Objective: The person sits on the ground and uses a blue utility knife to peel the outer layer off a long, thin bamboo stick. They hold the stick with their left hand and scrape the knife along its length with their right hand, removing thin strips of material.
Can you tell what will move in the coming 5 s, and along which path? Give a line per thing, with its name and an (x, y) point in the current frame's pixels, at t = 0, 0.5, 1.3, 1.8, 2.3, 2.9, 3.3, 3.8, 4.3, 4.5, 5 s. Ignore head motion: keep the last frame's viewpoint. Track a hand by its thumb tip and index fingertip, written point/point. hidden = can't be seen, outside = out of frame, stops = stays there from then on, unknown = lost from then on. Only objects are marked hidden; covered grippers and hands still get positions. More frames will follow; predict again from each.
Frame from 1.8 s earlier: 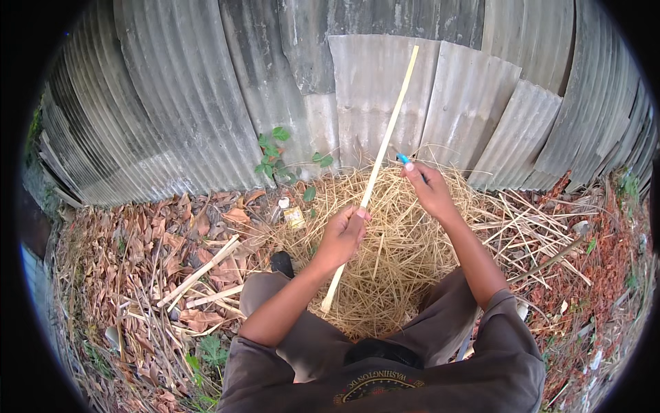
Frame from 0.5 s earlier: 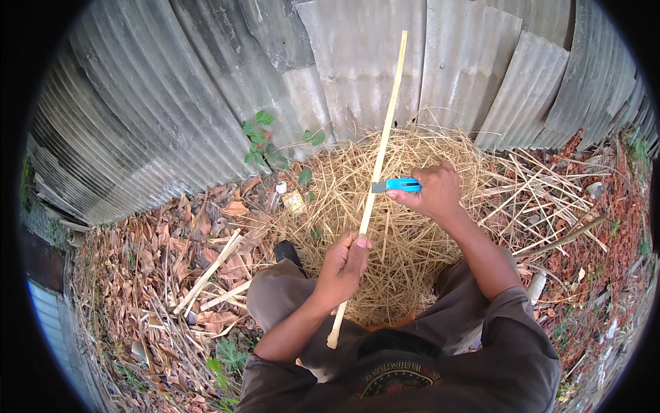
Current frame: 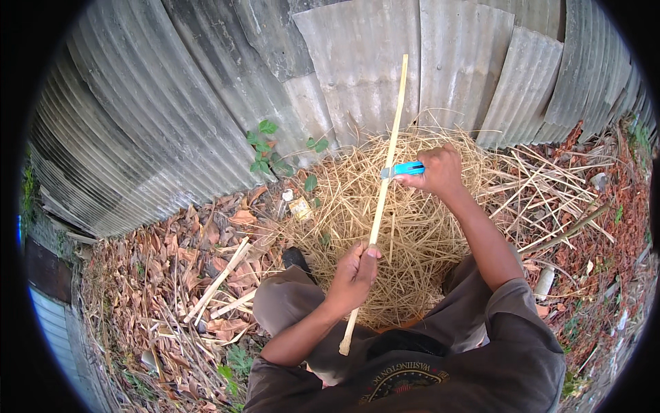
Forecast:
long thin bamboo stick: (381, 204) (422, 247) (360, 202) (369, 207) (371, 214) (404, 232) (366, 209) (372, 213) (380, 218) (383, 222) (387, 227)
blue utility knife: (410, 168) (498, 140) (387, 219) (388, 213) (396, 188) (472, 136) (385, 230) (392, 208) (402, 181) (407, 169) (404, 181)
left hand: (374, 251)/(379, 258) (386, 303)/(387, 312) (360, 255)/(363, 243) (366, 256)/(369, 242) (369, 262)/(371, 245) (379, 291)/(383, 277) (359, 268)/(365, 253) (368, 263)/(372, 248) (375, 265)/(380, 250) (378, 269)/(382, 254) (368, 294)/(375, 281)
right hand: (396, 182)/(425, 170) (489, 129)/(498, 152) (376, 235)/(396, 221) (373, 230)/(404, 212) (382, 201)/(411, 189) (461, 127)/(474, 147) (372, 246)/(402, 226) (377, 224)/(410, 207) (387, 197)/(416, 181) (393, 183)/(421, 172) (474, 128)/(483, 153)

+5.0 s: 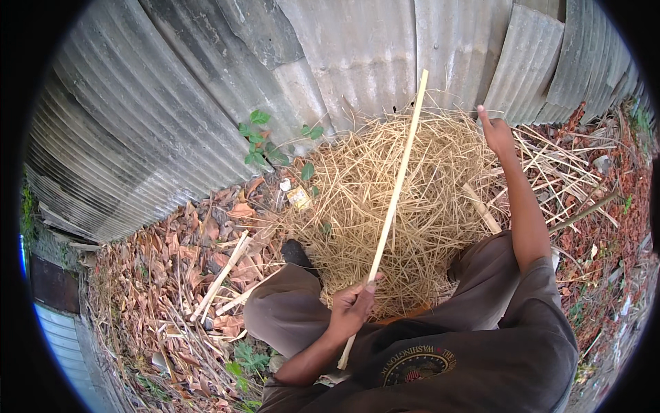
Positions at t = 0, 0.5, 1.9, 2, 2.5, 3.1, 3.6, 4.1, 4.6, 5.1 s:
long thin bamboo stick: (390, 217) (377, 175) (390, 213) (376, 212) (375, 212) (377, 211) (395, 213) (386, 207) (379, 203) (378, 211)
blue utility knife: (407, 167) (403, 184) (482, 121) (443, 147) (395, 215) (396, 217) (430, 141) (411, 195) (398, 220) (408, 178)
left hand: (372, 288)/(379, 274) (379, 225)/(387, 211) (373, 271)/(389, 272) (363, 262)/(379, 269) (364, 252)/(377, 265) (364, 257)/(377, 269) (376, 272)/(386, 283) (371, 263)/(382, 273) stops
right hand: (478, 110)/(488, 136) (385, 202)/(419, 188) (465, 109)/(478, 130) (425, 150)/(448, 161) (381, 237)/(413, 215) (381, 234)/(413, 213) (412, 146)/(440, 151) (396, 207)/(429, 196) (383, 238)/(416, 214) (391, 193)/(424, 179)

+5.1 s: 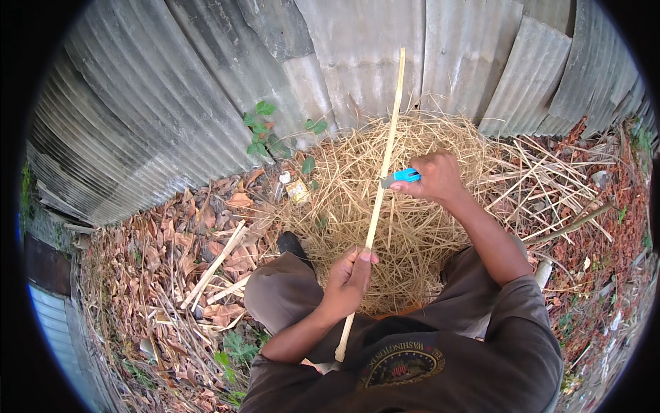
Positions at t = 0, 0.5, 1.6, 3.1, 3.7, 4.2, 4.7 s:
long thin bamboo stick: (377, 204) (400, 208) (380, 210) (374, 197) (390, 209) (372, 208) (370, 198)
blue utility knife: (407, 176) (445, 122) (401, 194) (397, 192) (426, 137) (414, 182) (385, 218)
left hand: (366, 254)/(375, 262) (382, 263)/(389, 273) (369, 266)/(377, 272) (365, 253)/(373, 256) (382, 269)/(386, 271) (362, 262)/(367, 257) (363, 253)/(371, 249)
right hand: (391, 188)/(423, 178) (430, 122)/(453, 135) (385, 207)/(418, 200) (383, 210)/(415, 191) (415, 133)/(442, 141) (398, 194)/(428, 190) (374, 235)/(407, 213)

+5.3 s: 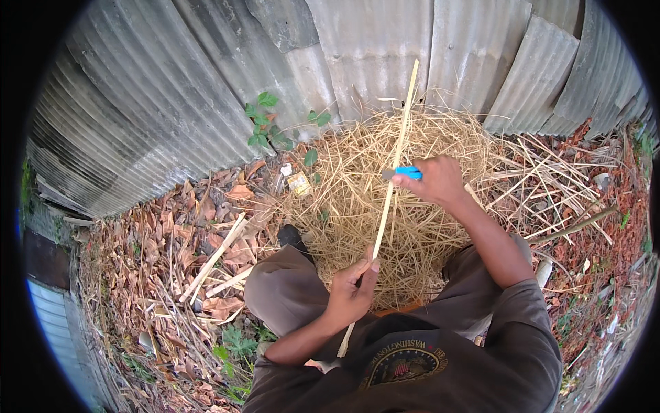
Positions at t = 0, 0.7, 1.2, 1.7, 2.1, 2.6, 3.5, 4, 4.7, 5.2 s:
long thin bamboo stick: (386, 208) (409, 216) (371, 191) (372, 193) (388, 206) (381, 217) (382, 180) (386, 196) (416, 220) (388, 171)
blue utility knife: (408, 172) (500, 119) (392, 198) (393, 188) (417, 141) (509, 130) (405, 171) (411, 151) (467, 110) (456, 132)
left hand: (377, 267)/(381, 255) (381, 276)/(385, 257) (365, 244)/(371, 229) (366, 244)/(370, 225) (378, 259)/(382, 239) (368, 274)/(373, 257) (378, 229)/(385, 227) (377, 251)/(379, 233) (394, 281)/(401, 268) (380, 220)/(385, 202)
right hand: (394, 184)/(425, 183) (483, 106)/(493, 128) (378, 221)/(412, 203) (380, 207)/(412, 189) (403, 147)/(430, 148) (496, 108)/(505, 126) (390, 184)/(422, 172) (396, 164)/(426, 159) (469, 121)/(483, 126) (440, 128)/(459, 151)

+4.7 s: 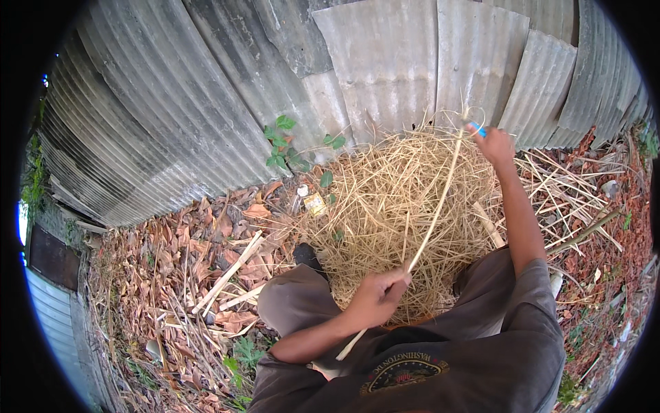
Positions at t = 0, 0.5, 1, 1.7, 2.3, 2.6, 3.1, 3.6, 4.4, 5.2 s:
long thin bamboo stick: (429, 233) (403, 188) (405, 193) (416, 215) (410, 238) (423, 188) (411, 194) (408, 222) (380, 235) (353, 252)
blue utility knife: (478, 130) (466, 151) (423, 185) (448, 145) (532, 175) (505, 135) (441, 170) (468, 149) (427, 173) hidden
left hand: (407, 291)/(414, 279) (396, 233)/(401, 216) (400, 233)/(407, 220) (404, 261)/(412, 243) (386, 293)/(397, 276) (400, 252)/(408, 234) (405, 215)/(399, 195) (400, 245)/(407, 241) (391, 229)/(391, 211) (362, 249)/(366, 233)
right hand: (480, 140)/(494, 145) (451, 148)/(469, 169) (411, 192)/(440, 186) (436, 149)/(457, 149) (519, 143)/(528, 157) (497, 128)/(496, 153) (421, 168)/(430, 182) (452, 138)/(440, 150) (410, 180)/(437, 182) (478, 120)/(492, 140)

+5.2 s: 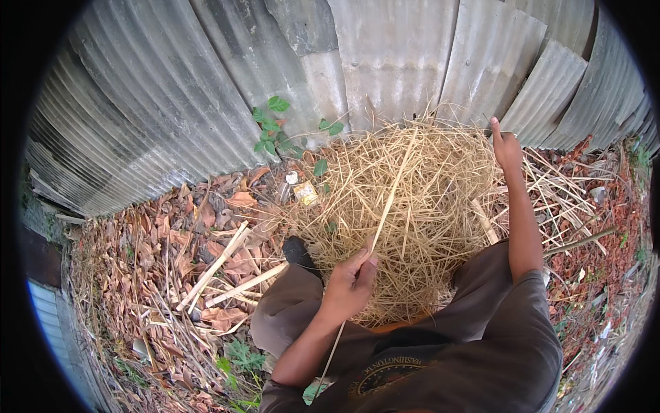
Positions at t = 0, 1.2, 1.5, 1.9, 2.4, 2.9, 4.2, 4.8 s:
long thin bamboo stick: (367, 260) (380, 258) (380, 260) (376, 256) (389, 256) (394, 244) (400, 249) (401, 244)
blue utility knife: hidden (414, 190) (417, 183) (478, 140) (424, 170) (426, 195) (428, 187) (429, 165)
left hand: (377, 258)/(380, 239) (381, 267)/(383, 240) (382, 264)/(385, 238) (382, 264)/(387, 244) (391, 261)/(395, 243) (389, 257)/(399, 240) (400, 263)/(405, 242) (403, 249)/(408, 229)
right hand: (490, 120)/(499, 140) (402, 193)/(433, 193) (403, 194)/(431, 186) (463, 132)/(477, 157) (411, 176)/(436, 179) (412, 203)/(433, 201) (412, 203)/(442, 188) (416, 184)/(443, 164)

